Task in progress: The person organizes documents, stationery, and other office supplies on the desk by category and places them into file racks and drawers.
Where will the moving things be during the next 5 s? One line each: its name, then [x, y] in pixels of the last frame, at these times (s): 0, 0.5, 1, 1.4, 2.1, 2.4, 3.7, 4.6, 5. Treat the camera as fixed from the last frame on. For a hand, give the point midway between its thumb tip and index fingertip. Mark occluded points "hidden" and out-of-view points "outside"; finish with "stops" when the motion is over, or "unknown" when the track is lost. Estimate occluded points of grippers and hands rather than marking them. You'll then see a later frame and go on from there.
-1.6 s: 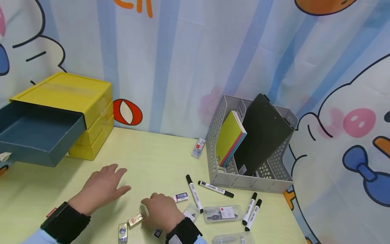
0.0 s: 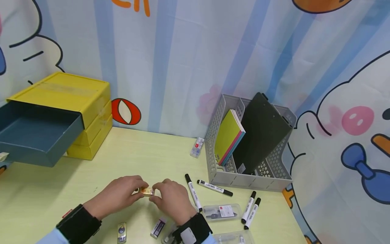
tan wrapped eraser: [146, 191] [119, 150] [52, 119] [54, 125] hidden hidden hidden hidden hidden
left hand: [149, 188] [124, 152] [58, 123] [56, 128] unknown
right hand: [156, 188] [161, 190] [162, 191] [161, 192] [160, 194] [159, 195] [143, 207] [127, 227] [136, 222]

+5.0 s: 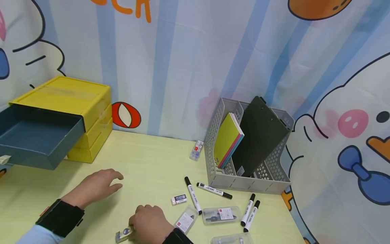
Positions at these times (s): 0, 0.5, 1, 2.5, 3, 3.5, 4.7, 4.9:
yellow eraser with round blue picture: [124, 235] [142, 204] [146, 197] [52, 126] hidden hidden [58, 141] [58, 141]
left hand: [128, 180] [142, 186] [149, 194] [56, 131] unknown
right hand: [136, 224] [151, 201] [154, 194] [176, 192] [176, 192] [176, 194] [183, 194] [184, 194]

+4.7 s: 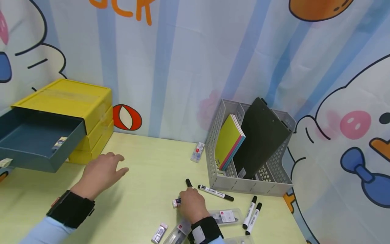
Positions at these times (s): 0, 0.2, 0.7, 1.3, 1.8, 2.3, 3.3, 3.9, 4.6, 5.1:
white eraser in navy sleeve: [177, 203] [177, 202] [174, 204] [163, 203] [161, 203] [156, 199] [125, 158] [78, 132] [49, 132] hidden
left hand: [130, 164] [134, 173] [144, 186] [160, 192] [160, 202] [156, 196] [131, 160] [83, 135] [52, 137] unknown
right hand: [184, 196] [185, 196] [185, 198] [171, 200] [166, 200] [171, 196] [175, 196] stops

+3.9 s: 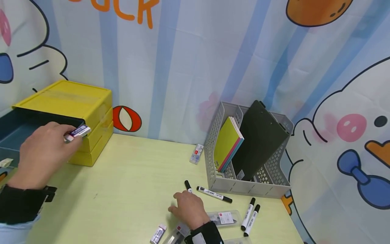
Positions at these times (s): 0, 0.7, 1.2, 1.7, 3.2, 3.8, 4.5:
white eraser in navy sleeve: [79, 132] [50, 132] hidden hidden [52, 142] stops
white eraser in navy sleeve: [158, 235] [158, 235] [158, 235] [158, 235] [158, 235] [156, 232] [150, 221]
left hand: [84, 136] [53, 137] unknown
right hand: [174, 198] [174, 198] [174, 198] [173, 199] [166, 213] [162, 213] [161, 215]

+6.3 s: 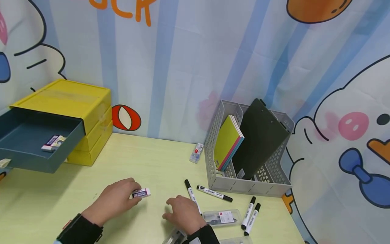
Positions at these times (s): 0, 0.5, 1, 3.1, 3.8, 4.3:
white eraser in navy sleeve: [141, 193] [127, 175] [94, 146] [42, 141] stops
left hand: [145, 192] [133, 176] [102, 149] unknown

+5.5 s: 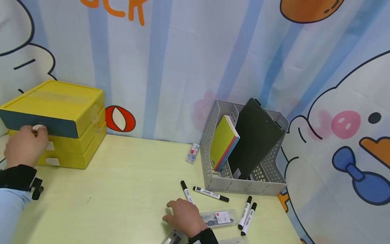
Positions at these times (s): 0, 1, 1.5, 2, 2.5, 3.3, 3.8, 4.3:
yellow drawer: [52, 144] [35, 154] [31, 162] stops
white marker with black cap: [188, 195] [188, 195] [188, 195] [188, 195] [186, 195] [186, 193] [168, 192] [154, 196]
left hand: [50, 134] [35, 164] [23, 183] [11, 178] [106, 172] [143, 195] [153, 191] [157, 194]
right hand: [168, 206] [171, 201] [183, 193] [188, 193] [191, 196] [192, 196] [173, 193] [161, 197]

